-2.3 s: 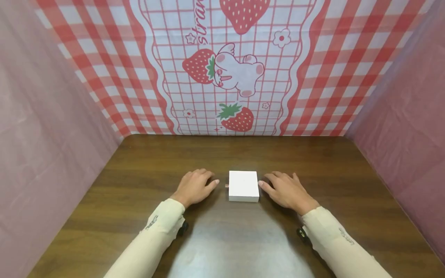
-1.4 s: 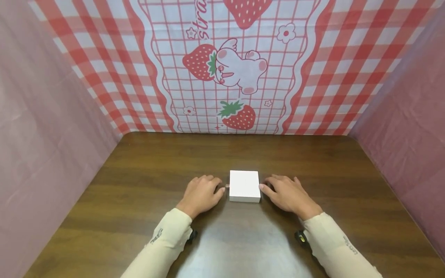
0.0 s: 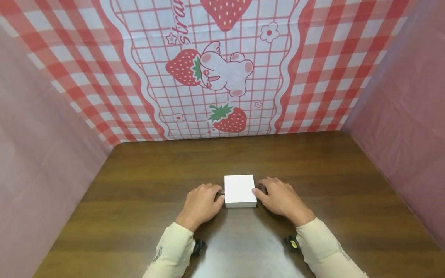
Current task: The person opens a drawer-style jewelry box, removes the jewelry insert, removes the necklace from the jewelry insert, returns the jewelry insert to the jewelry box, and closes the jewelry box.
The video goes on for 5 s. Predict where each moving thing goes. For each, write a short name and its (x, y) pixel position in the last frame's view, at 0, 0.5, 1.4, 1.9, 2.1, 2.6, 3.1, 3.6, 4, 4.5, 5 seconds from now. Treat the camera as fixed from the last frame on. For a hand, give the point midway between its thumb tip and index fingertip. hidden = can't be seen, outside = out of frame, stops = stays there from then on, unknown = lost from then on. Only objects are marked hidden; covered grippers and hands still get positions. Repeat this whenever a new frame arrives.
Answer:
right hand: (260, 186) (254, 182) stops

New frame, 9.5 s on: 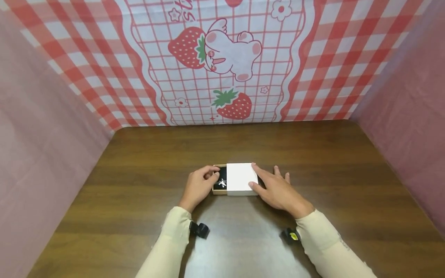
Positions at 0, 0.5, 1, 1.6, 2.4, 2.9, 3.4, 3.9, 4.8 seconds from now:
left hand: (224, 171) (221, 172) (219, 169) (218, 169) (217, 170) (216, 171) (214, 170) (213, 172) (211, 176)

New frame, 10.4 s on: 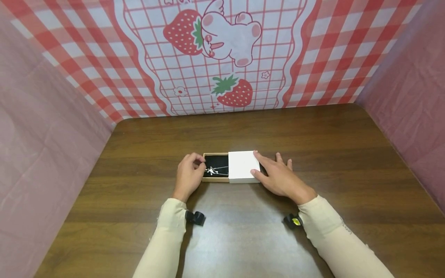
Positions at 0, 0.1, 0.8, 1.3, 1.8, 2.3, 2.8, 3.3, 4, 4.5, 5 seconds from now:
left hand: (208, 163) (209, 163) (210, 162) (214, 162) (218, 162) (219, 163) (220, 165) (218, 165) (216, 165) (216, 164) (214, 161)

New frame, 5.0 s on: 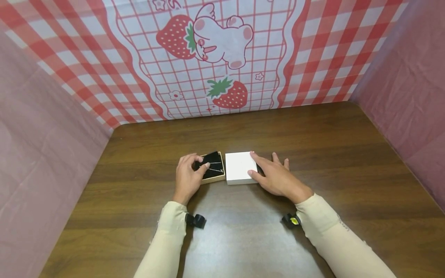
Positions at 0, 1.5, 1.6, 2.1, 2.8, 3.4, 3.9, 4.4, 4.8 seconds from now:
black jewelry insert with silver necklace: (210, 165) (208, 162) (208, 161) (206, 158) (206, 157) (206, 157) (207, 157) (208, 159) (208, 161)

